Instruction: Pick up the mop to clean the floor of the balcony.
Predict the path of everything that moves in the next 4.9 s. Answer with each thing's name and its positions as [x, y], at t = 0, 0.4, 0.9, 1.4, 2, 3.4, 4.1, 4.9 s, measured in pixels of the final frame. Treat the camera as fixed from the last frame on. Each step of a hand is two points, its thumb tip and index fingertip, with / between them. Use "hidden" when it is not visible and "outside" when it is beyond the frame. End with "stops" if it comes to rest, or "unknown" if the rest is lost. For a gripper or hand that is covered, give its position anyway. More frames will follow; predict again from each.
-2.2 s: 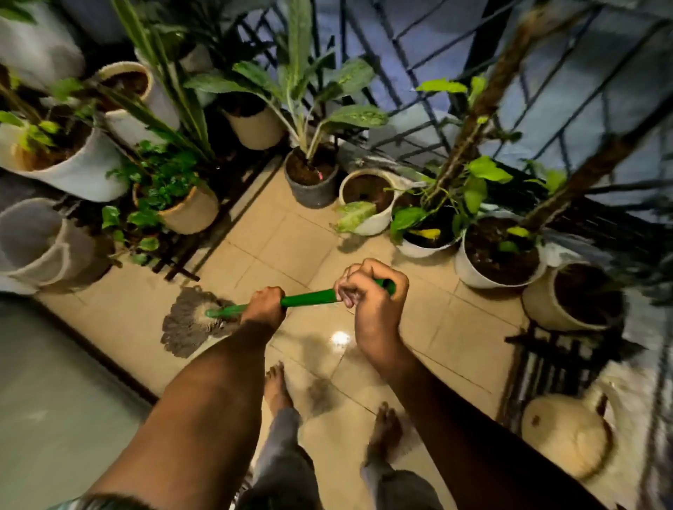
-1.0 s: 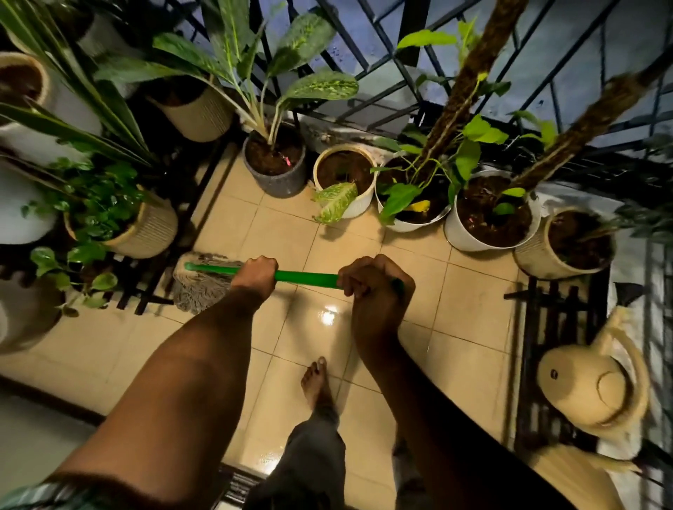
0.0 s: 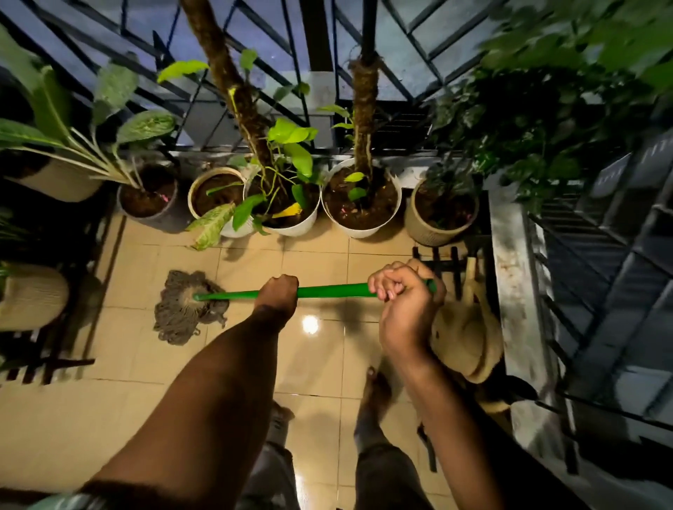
string mop with green handle: [252, 294] [224, 279] [105, 243] [122, 234] [309, 254] [127, 191] [332, 246] [302, 260]
left hand: [288, 290]/[289, 291] [262, 284]/[262, 286] [154, 256]/[157, 259] [169, 247]/[173, 251] [335, 264]/[335, 265] [180, 210]/[182, 211] [353, 250]/[355, 251] [334, 261]/[335, 263]
right hand: [385, 278]/[400, 288] [334, 280]/[342, 289] [179, 235]/[182, 240] [207, 219]/[201, 220] [451, 247]/[456, 255] [197, 157]/[197, 171] [478, 211]/[501, 224] [451, 241]/[447, 255]

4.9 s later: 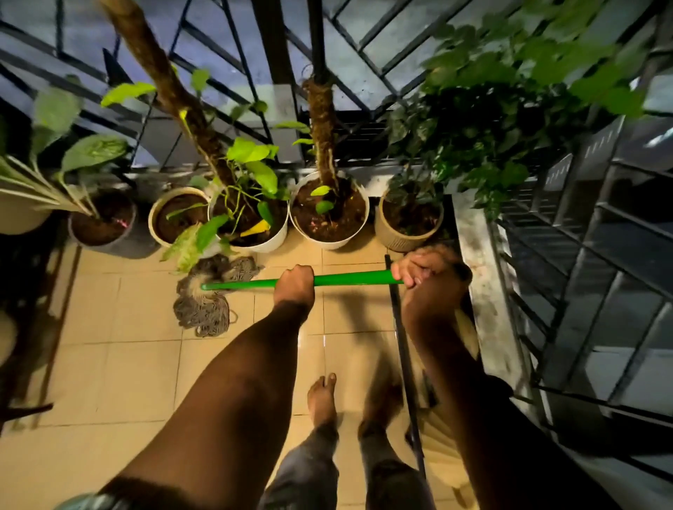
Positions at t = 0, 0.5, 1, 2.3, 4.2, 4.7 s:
string mop with green handle: [270, 283] [271, 299] [436, 338] [383, 425] hidden [378, 278]
left hand: [306, 279]/[307, 280] [296, 293]/[298, 295] [444, 323]/[443, 325] [398, 386]/[393, 383] unknown
right hand: [417, 255]/[413, 271] [402, 278]/[417, 289] [651, 321]/outside [526, 329]/[547, 342] unknown

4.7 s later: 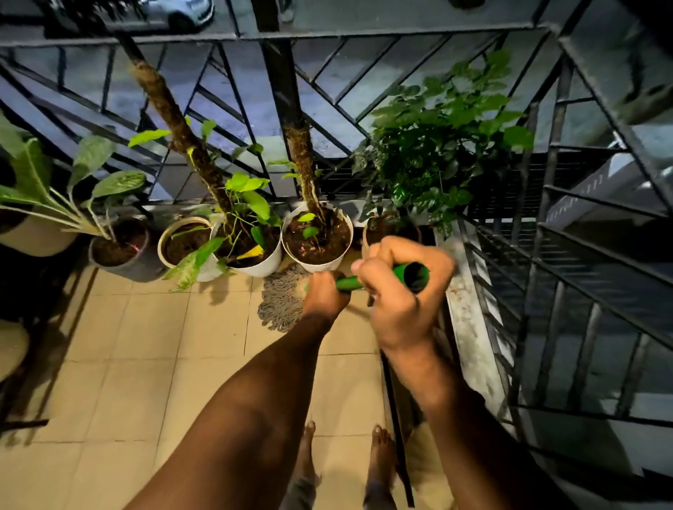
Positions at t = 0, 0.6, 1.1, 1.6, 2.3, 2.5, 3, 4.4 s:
string mop with green handle: [341, 284] [365, 335] [404, 430] [405, 490] outside outside outside outside
left hand: [341, 279]/[336, 286] [359, 332]/[353, 323] [381, 396]/[374, 385] [375, 445]/[377, 430] outside outside outside outside

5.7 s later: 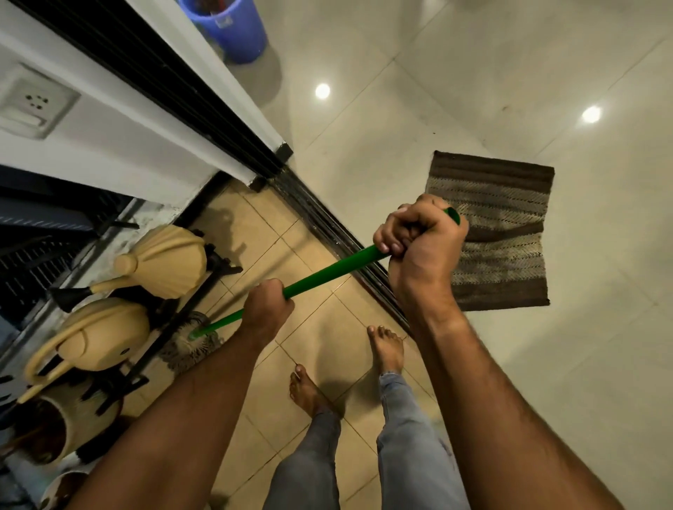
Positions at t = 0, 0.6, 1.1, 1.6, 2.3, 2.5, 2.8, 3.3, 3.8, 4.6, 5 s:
string mop with green handle: [240, 314] [288, 319] [271, 396] [289, 464] outside outside outside outside [389, 495] [344, 419] [404, 498]
left hand: [291, 299]/[285, 294] [334, 301]/[326, 294] [328, 363]/[324, 352] [330, 415]/[328, 408] outside outside outside outside [398, 444]/[397, 438] [343, 370]/[341, 368] [390, 432]/[389, 428]
right hand: [392, 216]/[414, 228] [534, 276]/[557, 307] [535, 476]/[552, 502] outside outside outside outside outside outside outside outside

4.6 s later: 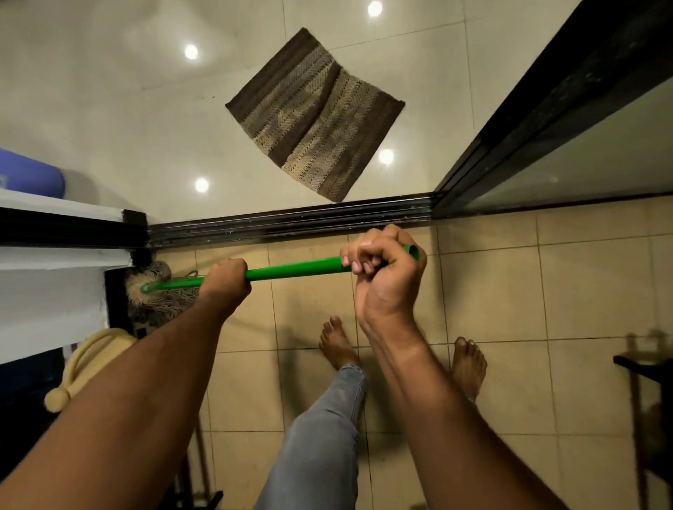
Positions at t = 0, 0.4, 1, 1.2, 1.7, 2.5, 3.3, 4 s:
string mop with green handle: [200, 282] [303, 285] [531, 277] [558, 277] [461, 281] [219, 287] [504, 279] outside
left hand: [244, 279]/[243, 279] [324, 281]/[321, 279] [494, 267]/[486, 265] [512, 268]/[502, 263] [448, 271]/[441, 270] [265, 278]/[262, 279] [457, 272]/[454, 274] [622, 262]/[615, 261]
right hand: [358, 247]/[375, 261] [523, 259]/[546, 277] outside outside outside [402, 259]/[417, 277] outside outside

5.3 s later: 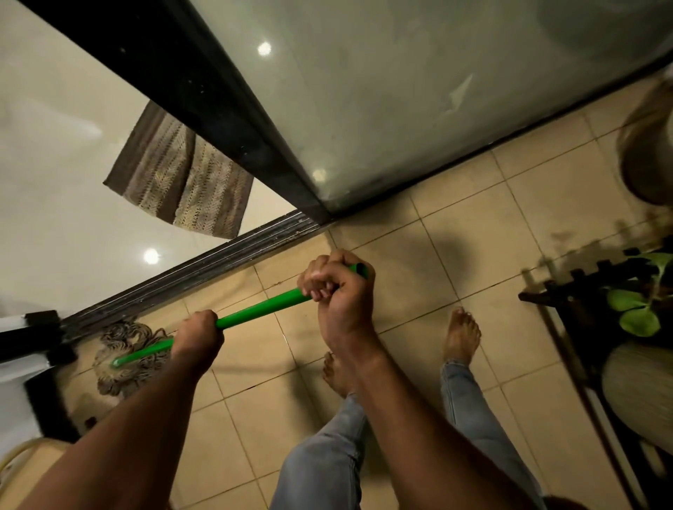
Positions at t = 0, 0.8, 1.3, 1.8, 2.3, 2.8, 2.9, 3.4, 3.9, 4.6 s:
string mop with green handle: [171, 343] [547, 302] [581, 329] [380, 440] [394, 499] [670, 450] outside outside outside outside
left hand: [218, 326]/[217, 329] [494, 268]/[488, 271] [531, 281]/[523, 280] [391, 375]/[386, 371] [398, 410]/[393, 408] [579, 362]/[569, 357] [630, 353]/[620, 350] outside [539, 409]/[528, 400] [527, 485]/[519, 475]
right hand: [316, 272]/[328, 284] outside outside outside outside outside outside unknown

